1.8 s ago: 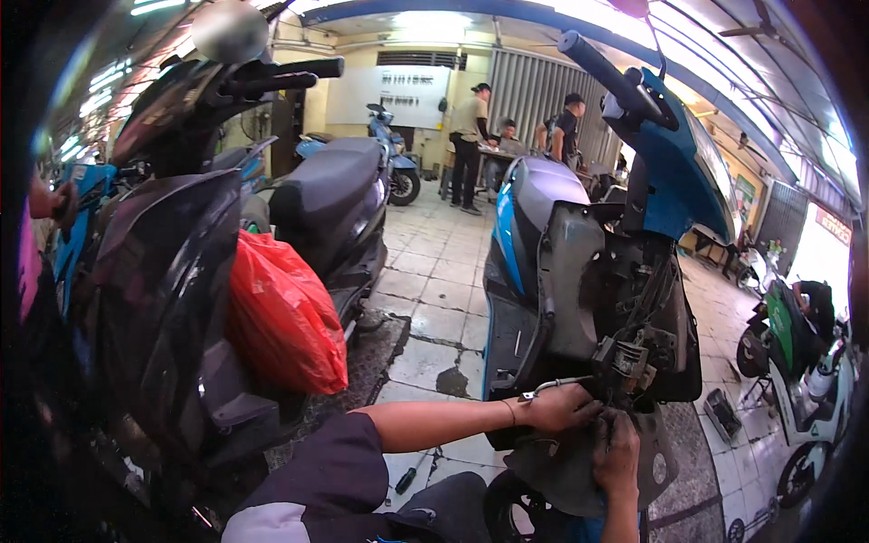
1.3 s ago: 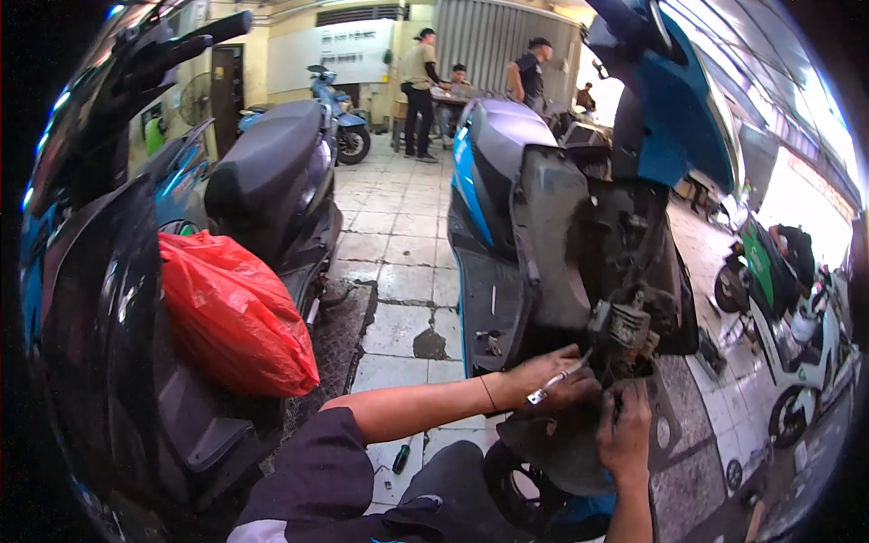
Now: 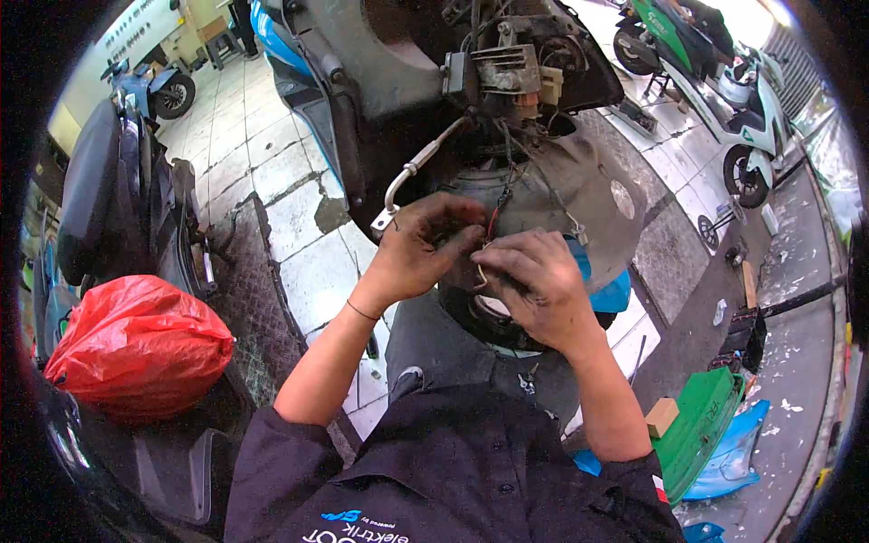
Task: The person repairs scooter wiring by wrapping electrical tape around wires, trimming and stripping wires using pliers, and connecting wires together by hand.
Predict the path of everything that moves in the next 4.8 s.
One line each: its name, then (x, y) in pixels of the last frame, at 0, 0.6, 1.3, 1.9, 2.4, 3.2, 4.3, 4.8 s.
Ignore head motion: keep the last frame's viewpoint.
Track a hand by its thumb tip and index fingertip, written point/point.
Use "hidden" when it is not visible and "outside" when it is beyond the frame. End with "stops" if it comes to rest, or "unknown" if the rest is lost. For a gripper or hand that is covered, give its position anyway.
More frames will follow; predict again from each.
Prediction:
wire bundle with white connector: (489, 244) (528, 214) (523, 191) (520, 193) (517, 184) (522, 194) (521, 191) (535, 191)
left hand: (480, 234)/(482, 213) (529, 168)/(533, 153) (520, 160)/(528, 156) (535, 160)/(538, 155) (533, 154)/(534, 156) (533, 160)/(533, 155) (532, 154)/(534, 160) (541, 155)/(541, 157)
right hand: (494, 275)/(483, 252) (525, 203)/(540, 206) (531, 175)/(548, 184) (529, 175)/(552, 180) (556, 166)/(565, 136) (562, 172)/(564, 155) (565, 164)/(569, 155) (578, 157)/(575, 150)

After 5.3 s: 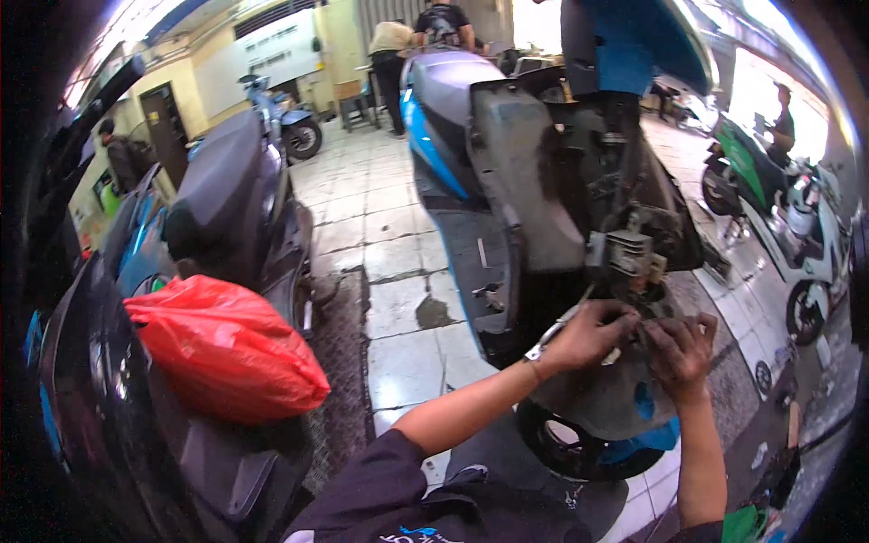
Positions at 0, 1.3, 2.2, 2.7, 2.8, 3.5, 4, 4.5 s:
wire bundle with white connector: (623, 346) (617, 350) (611, 343) stops
left hand: (634, 315)/(631, 320) (632, 322)/(629, 320) (625, 331)/(626, 329) (627, 320)/(628, 321) (626, 318)/(627, 321) stops
right hand: (660, 335)/(657, 324) (648, 330)/(650, 330) (647, 335)/(646, 326) (648, 332)/(652, 307) (644, 334)/(646, 312) (643, 336)/(637, 324) (642, 328)/(647, 311) (638, 333)/(639, 320)

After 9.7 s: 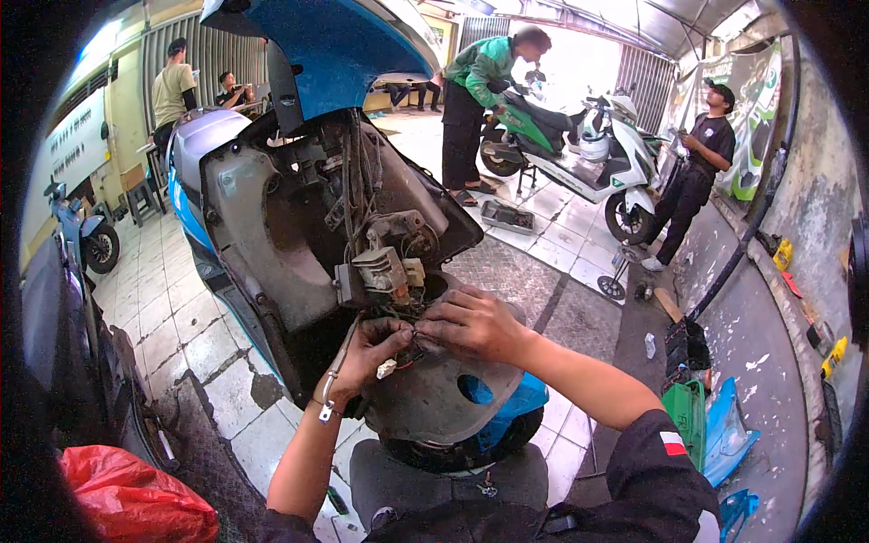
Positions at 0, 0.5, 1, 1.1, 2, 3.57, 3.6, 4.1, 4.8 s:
right hand: (444, 334)/(423, 323) (428, 331)/(430, 326) (438, 338)/(422, 321) (431, 338)/(420, 320) (431, 338)/(424, 325) (429, 333)/(433, 339) (430, 334)/(435, 343) (441, 332)/(416, 325) (424, 334)/(426, 321)

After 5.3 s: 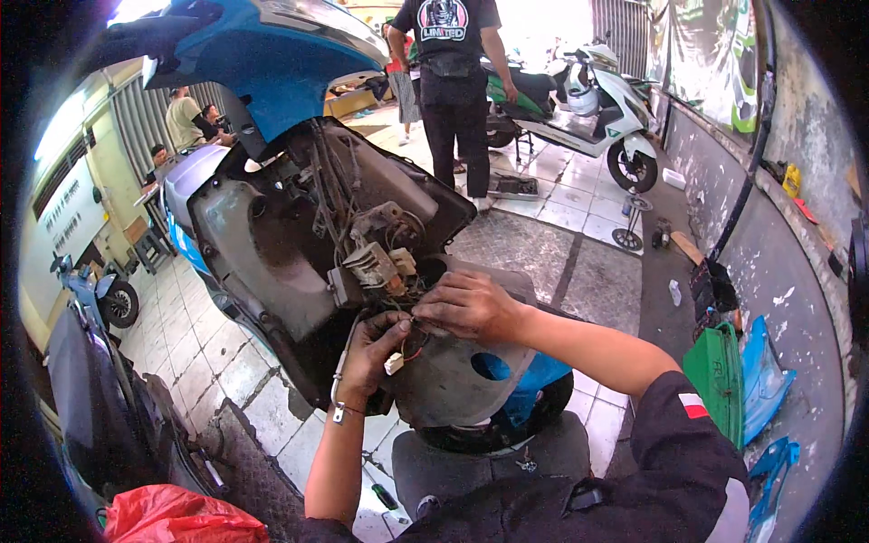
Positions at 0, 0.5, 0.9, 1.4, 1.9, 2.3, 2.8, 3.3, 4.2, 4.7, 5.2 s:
wire bundle with white connector: (406, 349) (416, 350) (405, 347) (419, 344) (417, 355) (414, 359) (414, 359) (411, 368) (399, 381) (396, 376) (403, 357)
left hand: (406, 318)/(410, 318) (420, 328)/(419, 324) (409, 316)/(413, 317) (420, 321)/(422, 315) (420, 334)/(420, 318) (412, 341)/(403, 323) (402, 341)/(398, 332) (392, 344)/(392, 344) (383, 347)/(392, 350) (376, 345)/(386, 353) (380, 344)/(382, 353)
right hand: (433, 323)/(420, 307) (436, 327)/(437, 322) (443, 316)/(423, 309) (436, 310)/(435, 305) (433, 323)/(435, 314) (430, 337)/(423, 322) (421, 343)/(415, 327) (420, 350)/(423, 338) (412, 363)/(414, 349) (410, 366)/(409, 340) (421, 332)/(429, 325)

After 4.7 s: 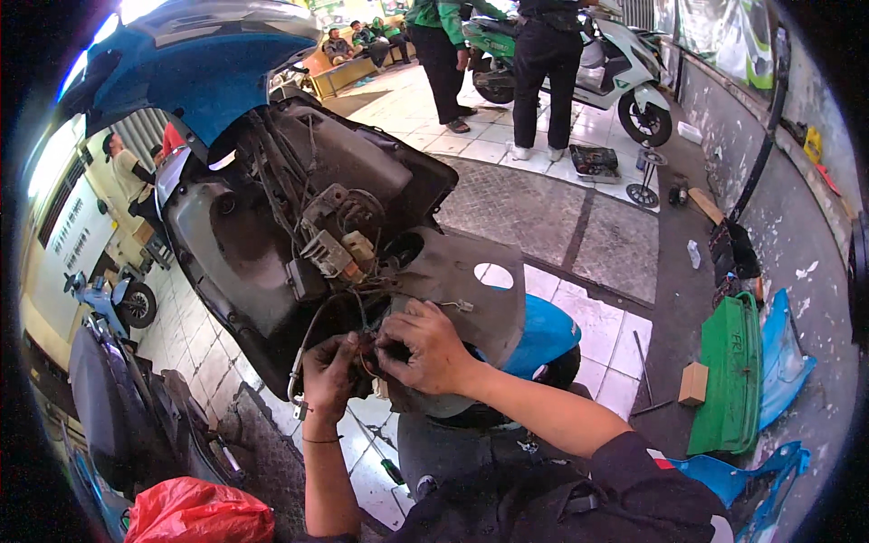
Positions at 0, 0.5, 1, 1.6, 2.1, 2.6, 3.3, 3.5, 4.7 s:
wire bundle with white connector: (372, 364) (378, 344) (374, 349) (328, 324) (389, 346) stops
left hand: (351, 332)/(363, 339) (353, 331)/(359, 339) (343, 332)/(352, 327) (305, 340)/(308, 336) (579, 491)/(578, 487) (561, 494)/(580, 484) (554, 493)/(580, 478) (549, 505)/(577, 485) (474, 443)/(474, 434)
right hand: (384, 353)/(382, 326) (393, 318)/(402, 309) (440, 322)/(446, 291) outside/(654, 530) (618, 520)/(604, 497) (616, 515)/(596, 496) (612, 527)/(574, 489) (601, 529)/(582, 500) (590, 462)/(604, 456)

